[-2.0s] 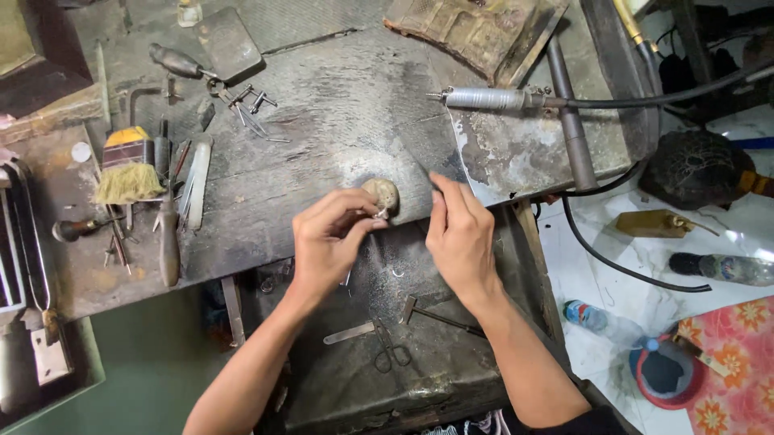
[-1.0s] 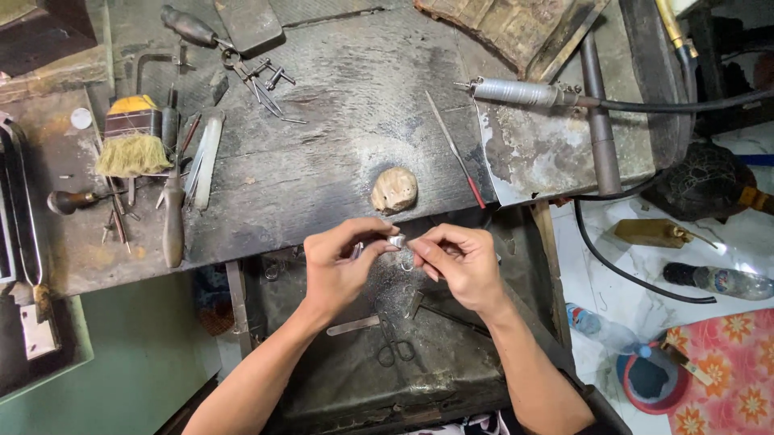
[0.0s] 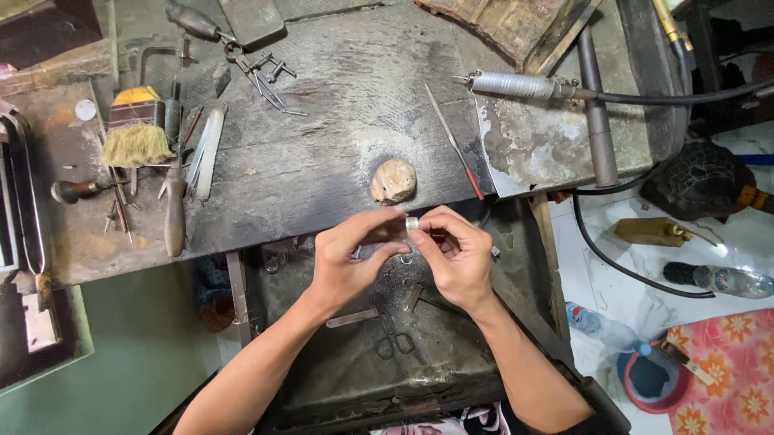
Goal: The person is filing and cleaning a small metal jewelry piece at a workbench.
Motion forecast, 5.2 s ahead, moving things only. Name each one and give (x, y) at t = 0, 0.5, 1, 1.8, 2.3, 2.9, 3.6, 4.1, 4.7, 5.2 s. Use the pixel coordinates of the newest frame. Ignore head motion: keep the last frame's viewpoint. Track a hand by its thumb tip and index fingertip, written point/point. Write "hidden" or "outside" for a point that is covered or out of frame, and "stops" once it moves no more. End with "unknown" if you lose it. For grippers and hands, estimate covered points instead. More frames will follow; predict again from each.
silver ring: (411, 224) (405, 230) (405, 233) (402, 232) (405, 232) (403, 230) (403, 229) (406, 227) (384, 220) (396, 211)
left hand: (411, 245)/(404, 216) (406, 236)/(405, 220) (410, 239)/(409, 223) (408, 241)/(404, 229) (407, 238)/(406, 225) (406, 236)/(398, 210) (399, 230)/(394, 202) (406, 238)/(408, 219) (389, 223)/(383, 226) (397, 221)/(397, 221)
right hand: (411, 229)/(413, 236) (412, 234)/(409, 243) (414, 234)/(408, 243) (408, 242)/(402, 248) (408, 241)/(404, 243) (407, 241)/(403, 239) (404, 240)/(404, 238) (405, 235)/(404, 233) (427, 215)/(421, 212) (419, 217)/(411, 214)

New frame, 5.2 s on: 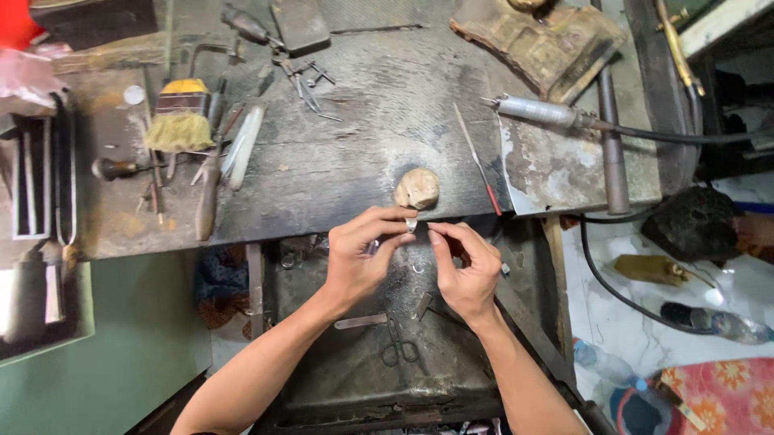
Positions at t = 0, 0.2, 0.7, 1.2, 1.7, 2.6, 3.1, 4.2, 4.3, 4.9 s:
silver ring: (411, 224) (383, 205) (378, 201) (378, 201) (378, 201) (378, 201) (382, 204) hidden hidden hidden
long flat steel file: (168, 53) (168, 53) (168, 53) (168, 53) (167, 58) (329, 139) (459, 239) (464, 243) (467, 242) (367, 265)
left hand: (413, 232)/(414, 232) (382, 212)/(383, 216) (189, 162)/(174, 146) (160, 174)/(147, 159) (147, 79)/(134, 77) (335, 199)/(330, 195) (373, 211)/(379, 177) (341, 271)/(353, 257) (345, 278)/(358, 256) (359, 258)/(376, 274)
right hand: (434, 230)/(427, 226) (430, 231)/(425, 227) (424, 236)/(418, 232) (413, 248)/(412, 239) (415, 247)/(412, 237) (377, 293)/(387, 248) (457, 285)/(464, 258) (462, 290)/(474, 260) (464, 288)/(477, 258) (471, 255)/(464, 261)

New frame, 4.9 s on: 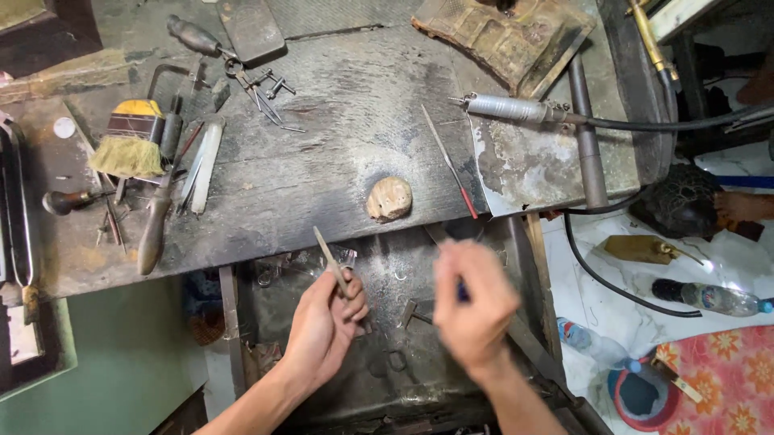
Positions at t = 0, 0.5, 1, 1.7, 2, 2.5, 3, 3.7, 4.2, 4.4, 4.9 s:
red-handled needle file: (450, 162) (402, 167) (271, 196) stops
long flat steel file: (337, 273) (363, 286) (363, 289) (363, 293) (369, 294) (373, 295) (373, 298) (374, 298) (375, 302) stops
wide yellow paintbrush: (131, 139) (131, 139) (131, 139) (175, 13) (392, 104) (423, 147) (437, 171) (418, 224) (442, 159) (461, 180) (460, 198)
left hand: (330, 266)/(348, 280) (358, 286)/(372, 286) (367, 298)/(368, 299) (382, 306)/(374, 308) (385, 310)/(376, 311) (390, 310)/(384, 312) (391, 311)/(385, 313) (391, 310)/(385, 312) (392, 313)/(386, 314) (395, 314)/(389, 316) (395, 318)/(388, 319)
right hand: (440, 257)/(435, 262) (428, 219)/(426, 203) (154, 188)/(171, 171) (215, 18)/outside (412, 110)/(379, 120) (455, 158)/(420, 168) (478, 174)/(426, 182) (436, 233)/(406, 235) (459, 167)/(422, 152) (493, 184)/(454, 174) (470, 202)/(430, 180)

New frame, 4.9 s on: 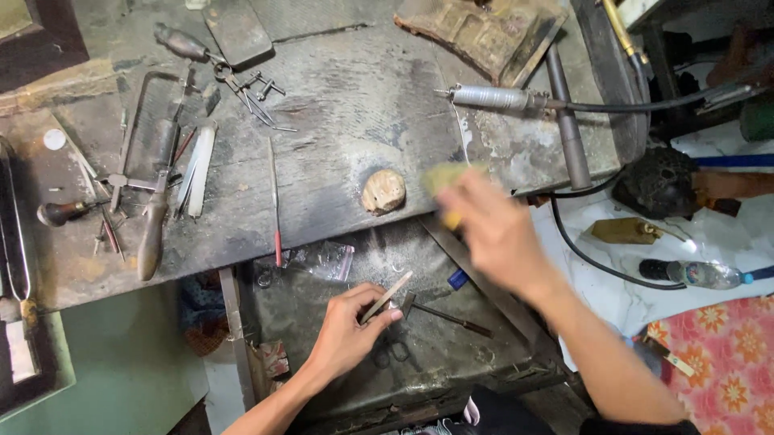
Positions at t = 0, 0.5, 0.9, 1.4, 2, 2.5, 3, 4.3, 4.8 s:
wide yellow paintbrush: (453, 193) (449, 217) (431, 203) (436, 160) (367, 210) (319, 246) (305, 172) (351, 243) (364, 202)
right hand: (463, 196)/(425, 177) (461, 224)/(435, 201) (454, 215)/(429, 199) (441, 173)/(437, 119) (344, 189)/(308, 144) (355, 266)/(345, 240) (310, 200)/(295, 179) (366, 266)/(361, 256) (397, 204)/(369, 202)

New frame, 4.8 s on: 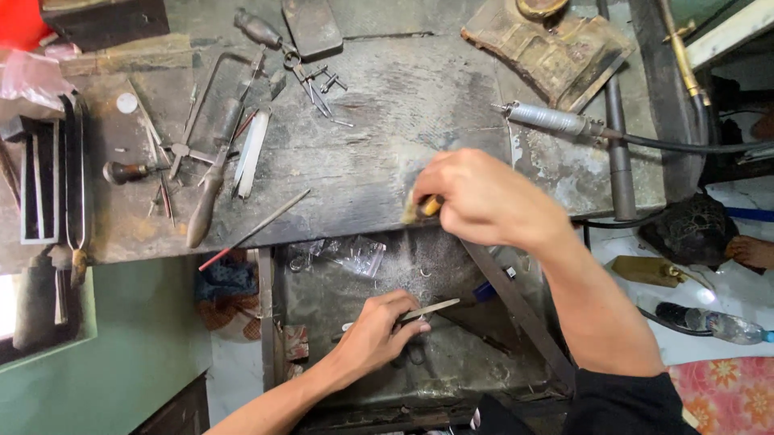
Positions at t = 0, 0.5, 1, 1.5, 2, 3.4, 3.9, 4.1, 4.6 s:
wide yellow paintbrush: (422, 205) (426, 197) (426, 202) (470, 217) (399, 245) (364, 225) (324, 160) (366, 249) (331, 226)
right hand: (453, 212)/(423, 206) (453, 221)/(428, 220) (451, 221)/(423, 213) (496, 252)/(462, 223) (390, 272)/(380, 241) (405, 236)/(379, 221) (359, 170)/(333, 150) (387, 239)/(375, 237) (370, 244)/(339, 236)

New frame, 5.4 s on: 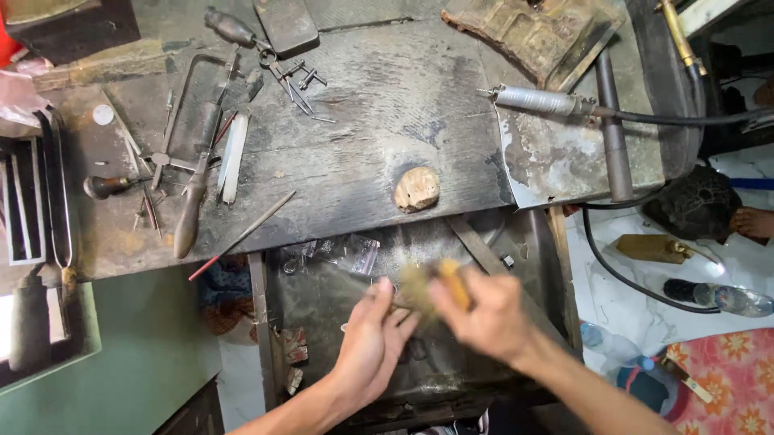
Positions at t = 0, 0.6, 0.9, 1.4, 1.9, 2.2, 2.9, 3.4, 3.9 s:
silver ring: hidden (396, 293) (406, 269) (428, 219) (434, 193) (434, 202) (438, 209) (428, 209) (426, 210)
long flat steel file: (381, 297) (379, 309) (366, 299) (515, 252) (467, 236) (459, 235) (448, 232) (437, 231) (434, 226)
wide yellow paintbrush: (435, 286) (318, 220) (264, 188) stops
left hand: (382, 280)/(408, 287) (394, 304)/(408, 297) (387, 303)/(392, 309) (430, 234)/(436, 231) (431, 205)/(424, 165) (437, 223)/(435, 169) (444, 222)/(434, 199) (432, 219)/(428, 206) (432, 218)/(423, 213)
right hand: (435, 288)/(440, 273) (318, 215)/(322, 173) (318, 250)/(313, 196) (500, 292)/(502, 261) (472, 284)/(478, 252) (468, 280)/(473, 251) (458, 277)/(460, 249) (453, 279)/(454, 246) (455, 279)/(451, 245)

